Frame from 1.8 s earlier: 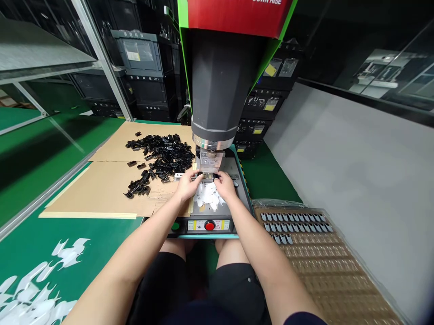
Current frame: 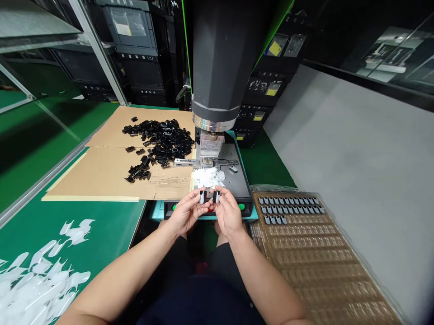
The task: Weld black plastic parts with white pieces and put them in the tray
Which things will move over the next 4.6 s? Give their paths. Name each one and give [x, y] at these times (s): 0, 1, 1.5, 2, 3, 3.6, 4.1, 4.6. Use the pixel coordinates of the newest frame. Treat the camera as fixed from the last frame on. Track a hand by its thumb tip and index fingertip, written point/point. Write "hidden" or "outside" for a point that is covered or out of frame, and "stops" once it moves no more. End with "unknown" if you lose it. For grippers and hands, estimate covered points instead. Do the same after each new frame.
black and white welded part: [203, 196] [208, 201] [208, 202] [208, 202] [207, 204] stops
black and white welded part: [216, 196] [220, 197] [219, 197] [219, 197] [219, 201] [218, 204] stops
left hand: [201, 195]/[204, 190] [205, 200]/[206, 193] [205, 200]/[206, 194] [205, 201]/[207, 194] stops
right hand: [220, 195]/[217, 188] [218, 198]/[222, 196] [217, 200]/[221, 199] [217, 201]/[221, 200] [216, 208]/[219, 207] [216, 212]/[216, 211] stops

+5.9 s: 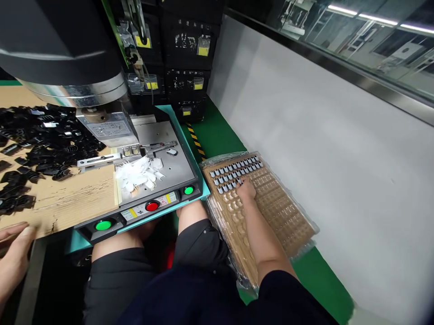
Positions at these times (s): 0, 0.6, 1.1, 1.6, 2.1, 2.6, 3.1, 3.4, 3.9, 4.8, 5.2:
white plastic piece: hidden hidden hidden hidden [135, 184] [134, 182] [115, 152] [126, 149] hidden hidden hidden
white plastic piece: hidden hidden hidden hidden [163, 168] [165, 160] [142, 147] [136, 148] hidden hidden hidden
black plastic part: hidden hidden hidden hidden hidden hidden hidden hidden hidden outside [76, 193]
black plastic part: hidden hidden hidden hidden hidden hidden hidden hidden hidden [8, 195] [94, 185]
right hand: [238, 184]/[241, 181] [246, 182]/[249, 175] [243, 178]/[244, 174] [157, 178]/[156, 173] [164, 169]/[161, 170] [167, 163]/[162, 155] [142, 146]/[139, 146] [138, 155]/[132, 145] [139, 154]/[133, 143] [130, 156]/[128, 147] [92, 185]/[93, 179]

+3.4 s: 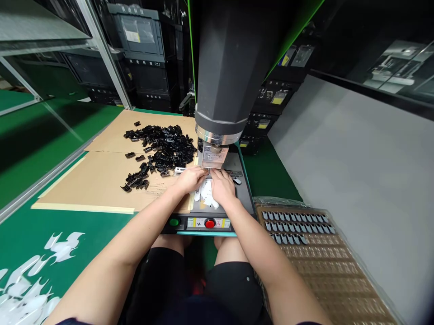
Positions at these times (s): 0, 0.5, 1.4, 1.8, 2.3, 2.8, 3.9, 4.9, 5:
black plastic part: hidden hidden [135, 184] [168, 194] [168, 196] [201, 172] [207, 171] stops
black plastic part: hidden hidden [141, 181] [178, 191] [178, 200] [215, 173] [212, 171] stops
left hand: [206, 177]/[210, 176] [181, 179]/[182, 170] [141, 185]/[141, 181] [173, 197]/[172, 188] [166, 201]/[168, 199] [201, 176]/[202, 172] [172, 221]/[178, 197] [210, 196]/[199, 177] [208, 196]/[199, 176]
right hand: [212, 180]/[209, 170] [212, 179]/[210, 169] [208, 179]/[207, 171] [178, 192]/[178, 187] [181, 203]/[177, 203] [217, 176]/[216, 172] [244, 223]/[239, 205] [211, 196]/[215, 181] [213, 194]/[217, 179]

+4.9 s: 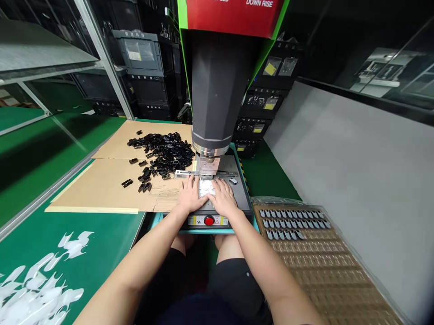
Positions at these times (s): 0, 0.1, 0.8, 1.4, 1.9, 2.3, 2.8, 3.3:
white plastic piece: hidden hidden hidden hidden [203, 195] [207, 210] [203, 210] [203, 216]
white plastic piece: hidden hidden hidden hidden [211, 197] [211, 210] [212, 213] [218, 214]
black plastic part: [205, 172] [205, 172] [205, 172] [206, 172] [202, 195] [206, 209] stops
black plastic part: [210, 172] [210, 172] [210, 172] [212, 172] [214, 196] [214, 210] [213, 208] [215, 212]
left hand: [208, 195]/[198, 177] [207, 195]/[198, 177] [202, 190]/[197, 178] [208, 172]/[210, 169] [203, 201]/[202, 195] [208, 217]/[206, 208] [207, 216]/[204, 210] [203, 214]/[208, 208]
right hand: [210, 195]/[213, 181] [211, 192]/[215, 179] [210, 194]/[212, 179] [209, 173]/[209, 171] [212, 201]/[213, 193] [212, 215]/[213, 206] [213, 213]/[216, 205] [219, 213]/[217, 204]

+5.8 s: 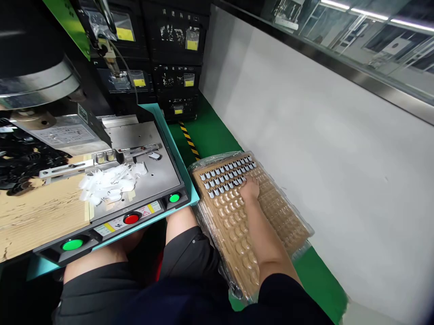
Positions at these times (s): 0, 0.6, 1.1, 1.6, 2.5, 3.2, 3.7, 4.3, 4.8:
white plastic piece: hidden hidden [113, 181] [124, 171] [94, 159] hidden hidden hidden hidden
white plastic piece: hidden hidden [140, 168] [145, 164] [120, 153] hidden hidden hidden hidden
black plastic part: outside outside outside outside outside outside outside [35, 211] [72, 182]
black plastic part: hidden hidden hidden hidden outside outside outside outside [14, 210]
right hand: [245, 182]/[244, 177] [208, 174]/[205, 168] [140, 169]/[137, 159] [146, 162]/[143, 160] [125, 154]/[121, 152] [120, 161]/[107, 149] [119, 161]/[108, 149] [55, 211]/[43, 209] [78, 184]/[76, 179]

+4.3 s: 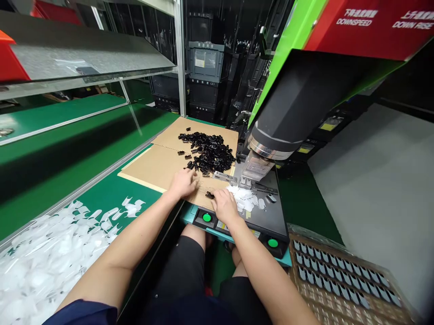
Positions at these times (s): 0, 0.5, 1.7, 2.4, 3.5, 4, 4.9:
black plastic part: [210, 195] [231, 192] [250, 185] [251, 185] hidden hidden [259, 203]
black plastic part: [194, 178] [203, 189] [242, 183] [246, 184] hidden hidden [241, 196]
left hand: [199, 183]/[198, 180] [200, 193]/[207, 193] [244, 185]/[244, 183] [221, 211]/[224, 192] [245, 211]/[235, 190] [241, 194]/[236, 178] [242, 201]/[238, 195]
right hand: [214, 201]/[211, 196] [232, 195]/[231, 191] [253, 192]/[250, 184] [271, 222]/[272, 208] [247, 214]/[254, 199] [255, 198]/[260, 187] [254, 204]/[254, 196]

